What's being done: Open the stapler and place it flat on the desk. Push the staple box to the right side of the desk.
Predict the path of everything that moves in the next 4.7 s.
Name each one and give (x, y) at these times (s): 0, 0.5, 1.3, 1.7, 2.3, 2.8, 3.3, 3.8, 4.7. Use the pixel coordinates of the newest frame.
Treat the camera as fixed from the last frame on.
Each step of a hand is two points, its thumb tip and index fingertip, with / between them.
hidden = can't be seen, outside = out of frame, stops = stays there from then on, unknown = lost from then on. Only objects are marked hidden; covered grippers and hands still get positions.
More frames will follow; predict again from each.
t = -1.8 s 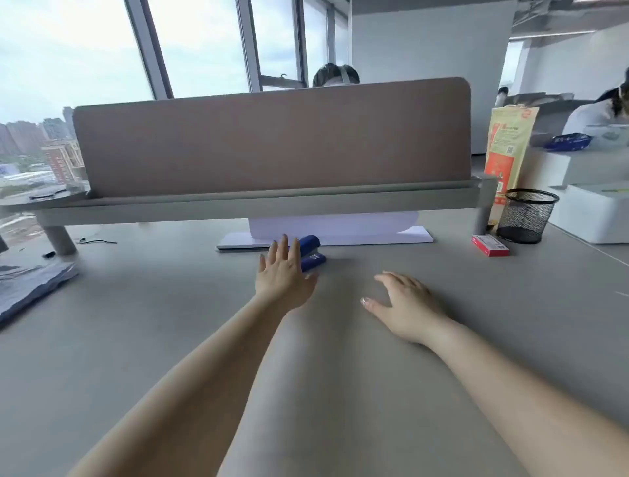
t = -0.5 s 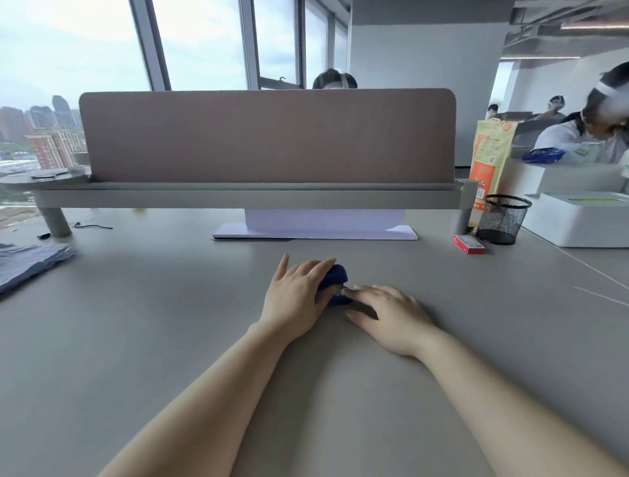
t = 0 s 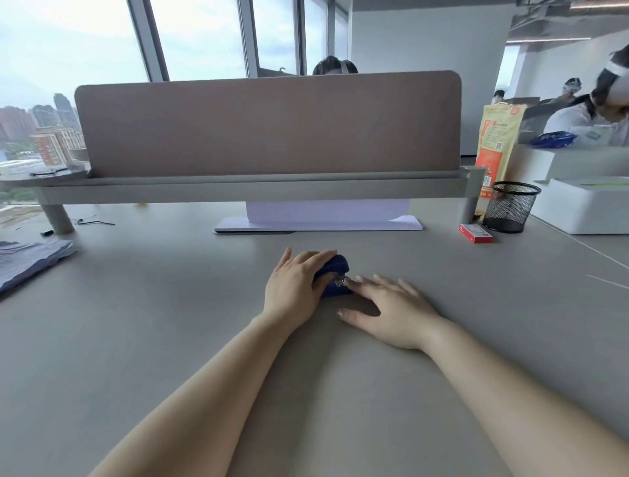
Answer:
blue stapler: (328, 276) (294, 284) (283, 289) stops
red and white staple box: (476, 233) (476, 233) (476, 233) (476, 233) (476, 233) (476, 233) (481, 238) (512, 307) (489, 321)
left hand: (328, 267)/(334, 246) (279, 252)/(274, 218) (249, 294)/(220, 262) (323, 314)/(303, 257) (487, 309)/(467, 269) (484, 300)/(466, 276) (483, 302)/(465, 278) (470, 332)/(467, 317) (483, 337)/(468, 289)
right hand: (339, 308)/(344, 274) (341, 303)/(344, 277) (345, 306)/(345, 278) (400, 333)/(403, 288) (530, 333)/(540, 307) (497, 252)/(500, 238) (476, 253)/(484, 240) (535, 320)/(529, 325) (507, 337)/(503, 301)

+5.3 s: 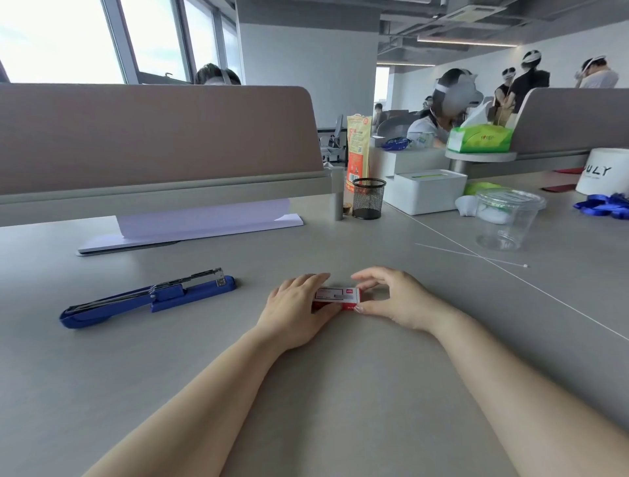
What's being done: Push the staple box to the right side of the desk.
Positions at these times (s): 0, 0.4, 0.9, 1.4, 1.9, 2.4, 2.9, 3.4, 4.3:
red and white staple box: (335, 297) (328, 290) (327, 289) (327, 289) (327, 289) (326, 288) (322, 286) (319, 287) (326, 286)
strip of metal staples: hidden hidden hidden hidden hidden (354, 286) (370, 294) (366, 294) hidden
left hand: (339, 300)/(329, 268) (327, 298)/(321, 271) (325, 300)/(320, 272) (325, 300)/(320, 271) (325, 300)/(320, 272) (325, 298)/(319, 270) (320, 288)/(306, 271) (308, 284)/(295, 272) (317, 287)/(306, 279)
right hand: (355, 308)/(350, 277) (369, 301)/(362, 271) (359, 284)/(354, 275) (359, 297)/(352, 271) (354, 292)/(348, 276) (361, 279)/(367, 280) (379, 287)/(397, 303) (378, 287)/(349, 280) (362, 287)/(340, 274)

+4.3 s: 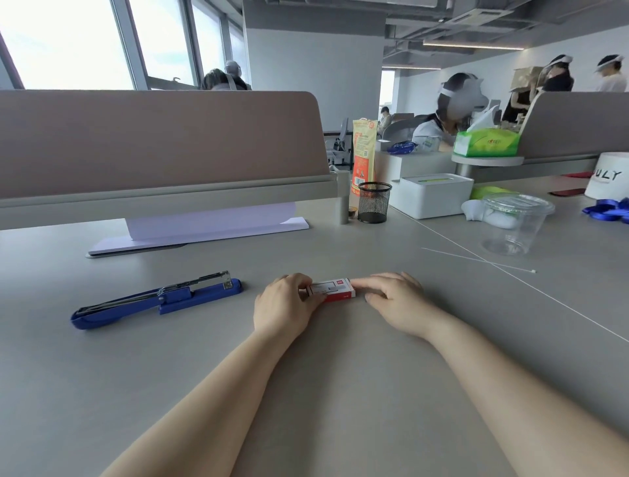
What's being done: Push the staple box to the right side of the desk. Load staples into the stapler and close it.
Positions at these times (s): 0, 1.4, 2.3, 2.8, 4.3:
strip of metal staples: hidden (281, 288) (220, 276) (214, 282) hidden
left hand: (323, 291)/(312, 283) (217, 302)/(204, 270) (166, 297)/(168, 285) (170, 299)/(171, 287) (141, 304)/(69, 289)
right hand: (368, 291)/(346, 278) (277, 290)/(276, 288) (218, 278)/(216, 275) (211, 284)/(211, 280) (226, 283)/(229, 269)

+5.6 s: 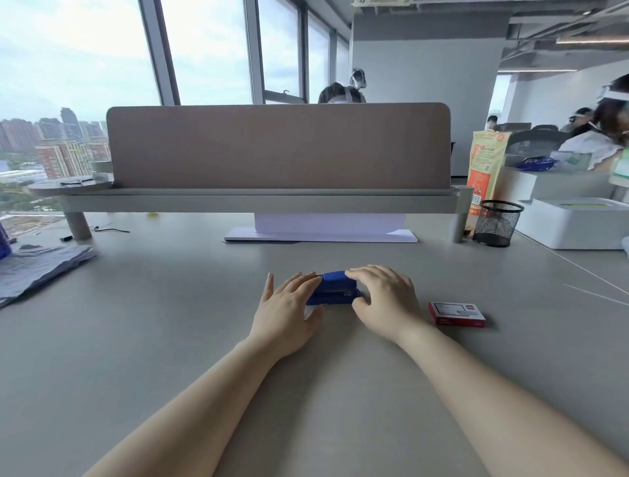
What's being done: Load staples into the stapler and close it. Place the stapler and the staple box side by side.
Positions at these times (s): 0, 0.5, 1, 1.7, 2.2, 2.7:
blue stapler: (332, 288) (330, 286) (335, 286) (351, 285) (360, 246) (361, 237)
red and white staple box: (457, 314) (457, 314) (457, 314) (441, 303) (405, 254) (396, 245)
left hand: (323, 300)/(322, 270) (324, 297)/(321, 268) (335, 304)/(324, 264) (361, 307)/(346, 269) (367, 260)/(355, 235) (368, 251)/(357, 227)
right hand: (360, 296)/(348, 273) (343, 294)/(347, 270) (357, 300)/(357, 268) (438, 315)/(431, 298) (399, 263)/(400, 248) (391, 252)/(394, 238)

